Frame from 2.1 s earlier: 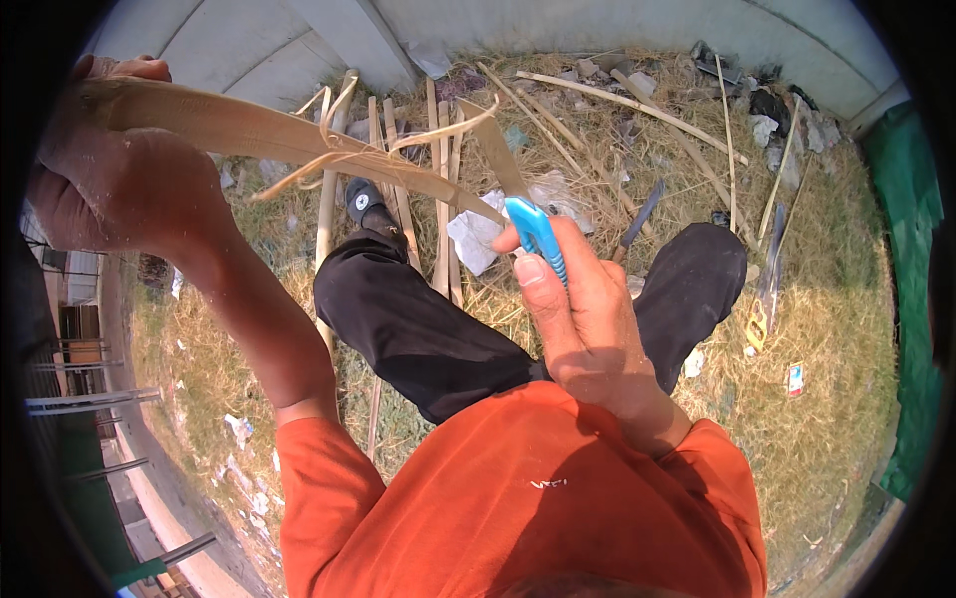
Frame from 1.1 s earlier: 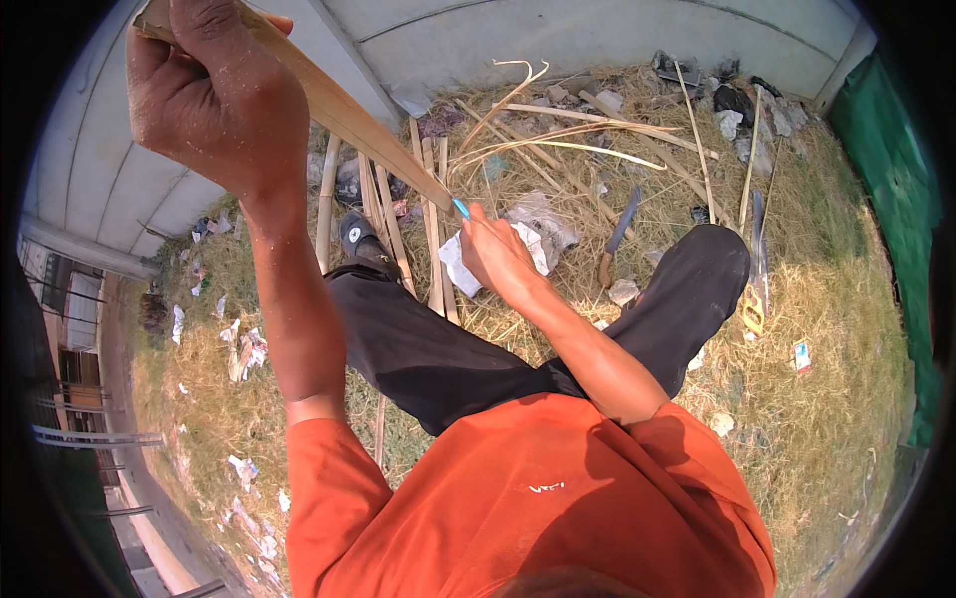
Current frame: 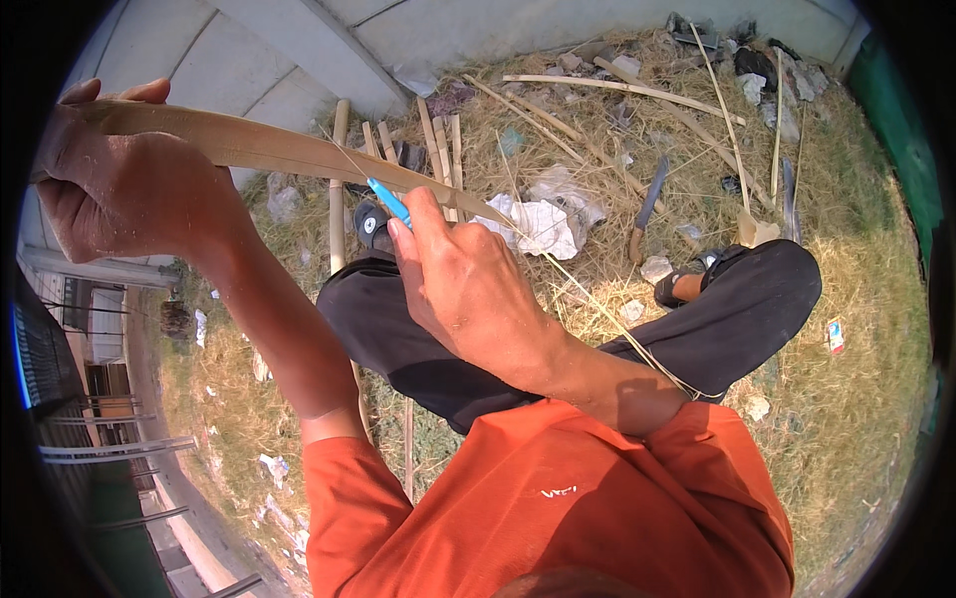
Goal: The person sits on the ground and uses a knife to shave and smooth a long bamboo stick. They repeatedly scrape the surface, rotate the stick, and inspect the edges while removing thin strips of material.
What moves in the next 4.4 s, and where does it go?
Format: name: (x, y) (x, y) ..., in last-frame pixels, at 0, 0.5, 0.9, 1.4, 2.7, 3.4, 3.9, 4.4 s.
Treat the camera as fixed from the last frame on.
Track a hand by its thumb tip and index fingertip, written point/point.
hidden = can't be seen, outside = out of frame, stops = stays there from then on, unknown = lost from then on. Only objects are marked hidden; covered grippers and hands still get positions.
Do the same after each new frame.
long flat bamboo strip: (299, 155) (306, 156) (292, 162) (299, 175) (275, 198) (288, 192) (307, 209) (326, 177)
blue utility knife: (388, 200) (411, 195) (402, 209) (427, 211) (534, 246) (423, 203) (427, 224) (526, 226)
right hand: (406, 228)/(424, 222) (437, 227)/(455, 223) (423, 242)/(443, 236) (442, 240)/(456, 241) (537, 264)/(545, 255) (438, 244)/(452, 237) (443, 252)/(458, 243) (520, 231)/(521, 246)

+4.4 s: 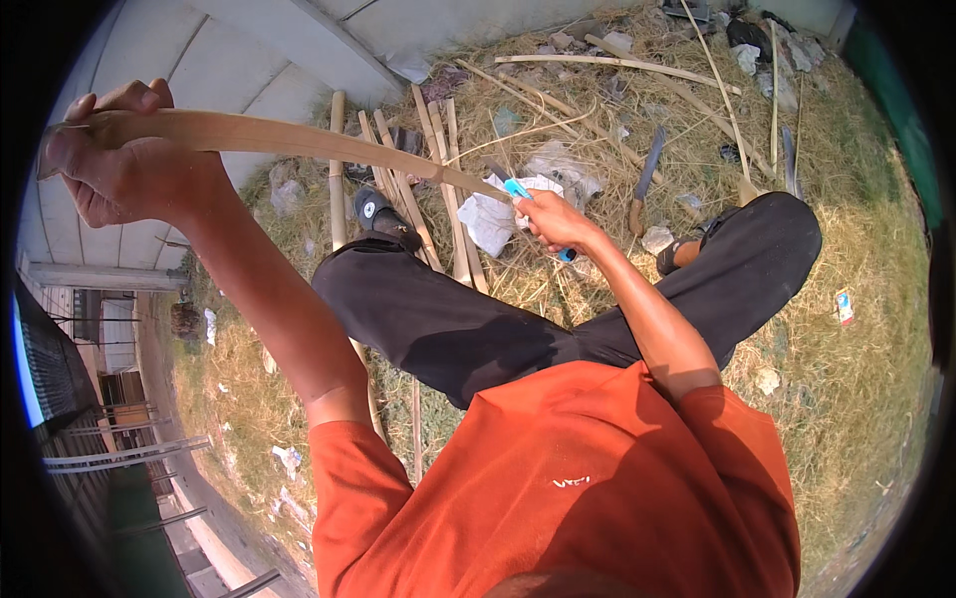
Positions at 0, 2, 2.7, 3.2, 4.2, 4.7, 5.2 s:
long flat bamboo strip: (306, 142) hidden (339, 145) (336, 144) (347, 156) (341, 165) (348, 156)
blue utility knife: (518, 193) (509, 166) (423, 154) (423, 153) (462, 178) (469, 181) (469, 164)
right hand: (512, 197)/(514, 213) (508, 183)/(512, 195) (434, 169)/(443, 167) (433, 168)/(447, 168) (464, 192)/(478, 192) (468, 194)/(480, 195) (469, 176)/(478, 186)

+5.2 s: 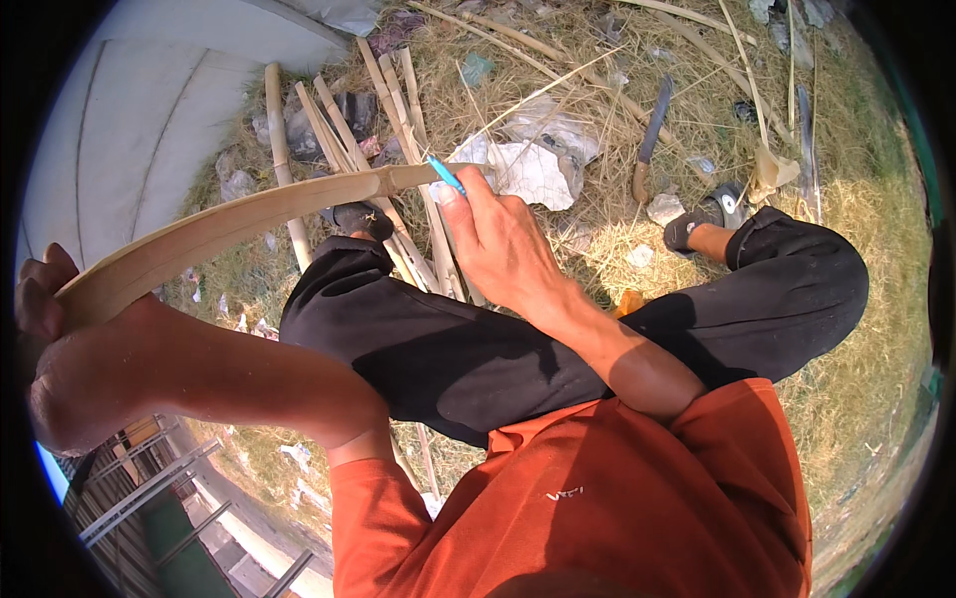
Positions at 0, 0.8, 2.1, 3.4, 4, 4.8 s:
long flat bamboo strip: (269, 208) (306, 188) (376, 136) (348, 202) (362, 230) (352, 213)
blue utility knife: (445, 175) (509, 180) (525, 160) (488, 208) (501, 212) (527, 190)
right hand: (449, 199)/(462, 202) (502, 179)/(514, 200) (534, 170)/(542, 195) (490, 231)/(505, 227) (502, 235)/(512, 233) (528, 202)/(537, 205)

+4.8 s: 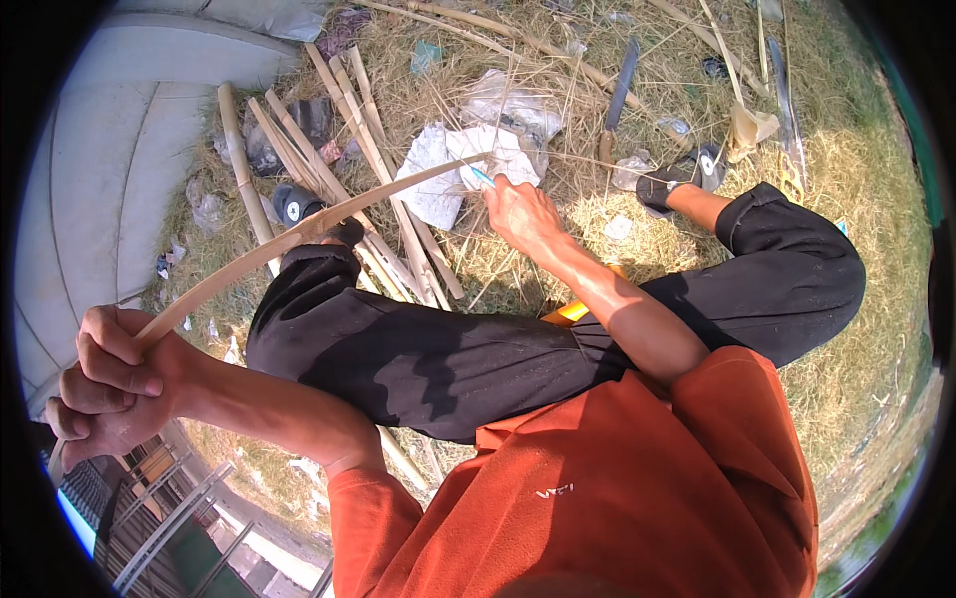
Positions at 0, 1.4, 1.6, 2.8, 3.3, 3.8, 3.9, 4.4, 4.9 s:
long flat bamboo strip: (291, 238) (312, 221) (300, 212) (288, 200) (289, 200) (289, 201) (290, 203) (269, 200) (299, 219)
blue utility knife: (482, 178) (494, 169) (504, 156) (506, 143) (491, 153) (513, 145) (534, 149) (521, 143) (521, 158)
right hand: (484, 190)/(496, 192) (491, 177)/(503, 180) (502, 169)/(516, 170) (508, 155)/(522, 158) (499, 159)/(512, 163) (517, 154)/(534, 154) (545, 159)/(561, 160) (526, 155)/(536, 165) (522, 171)/(534, 169)

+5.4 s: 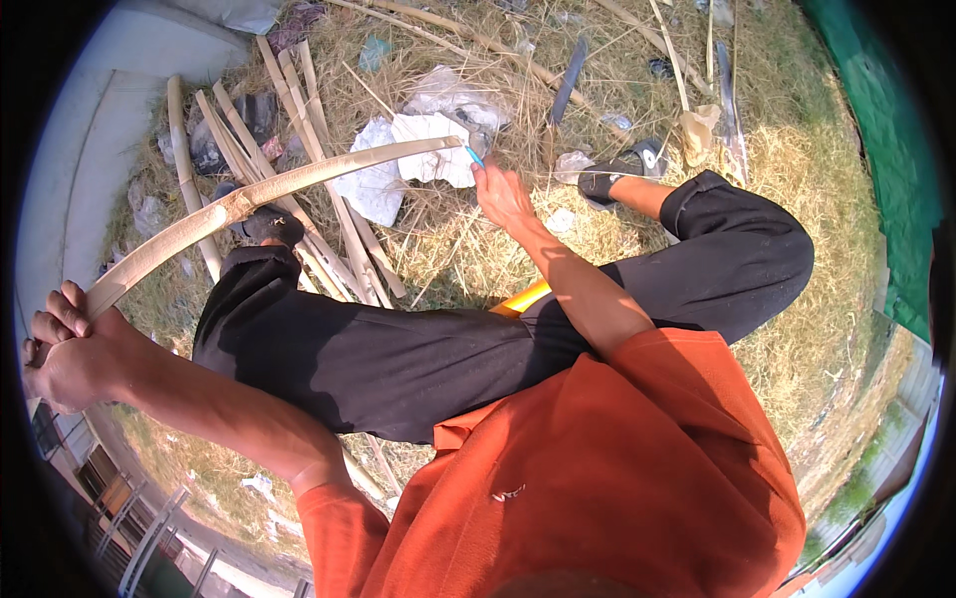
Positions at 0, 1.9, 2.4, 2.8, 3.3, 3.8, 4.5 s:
long flat bamboo strip: (254, 196) hidden hidden hidden (179, 228) (208, 228) (231, 230)
blue utility knife: (475, 157) (444, 147) (465, 159) (471, 117) (331, 217) (353, 220) (392, 213)
right hand: (479, 165)/(487, 168) (449, 150)/(469, 142) (470, 157)/(491, 146) (468, 136)/(476, 134) (338, 249)/(360, 244) (366, 239)/(382, 235) (394, 226)/(407, 229)

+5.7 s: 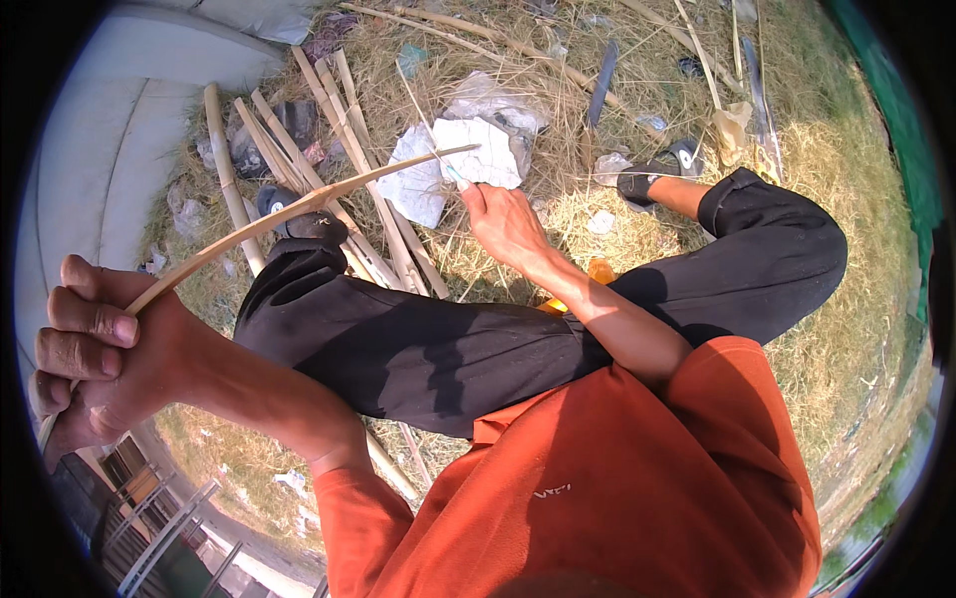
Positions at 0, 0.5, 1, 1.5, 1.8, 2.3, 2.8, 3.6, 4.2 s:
blue utility knife: (457, 178) (368, 220) (475, 187) (473, 170) (475, 165) (463, 181) (477, 157) (490, 159) (483, 166)
right hand: (460, 183)/(473, 208) (394, 235)/(422, 265) (469, 191)/(483, 215) (486, 177)/(498, 198) (484, 174)/(490, 195) (473, 192)/(481, 205) (483, 164)/(497, 179) (486, 164)/(503, 175) (488, 171)/(495, 194)

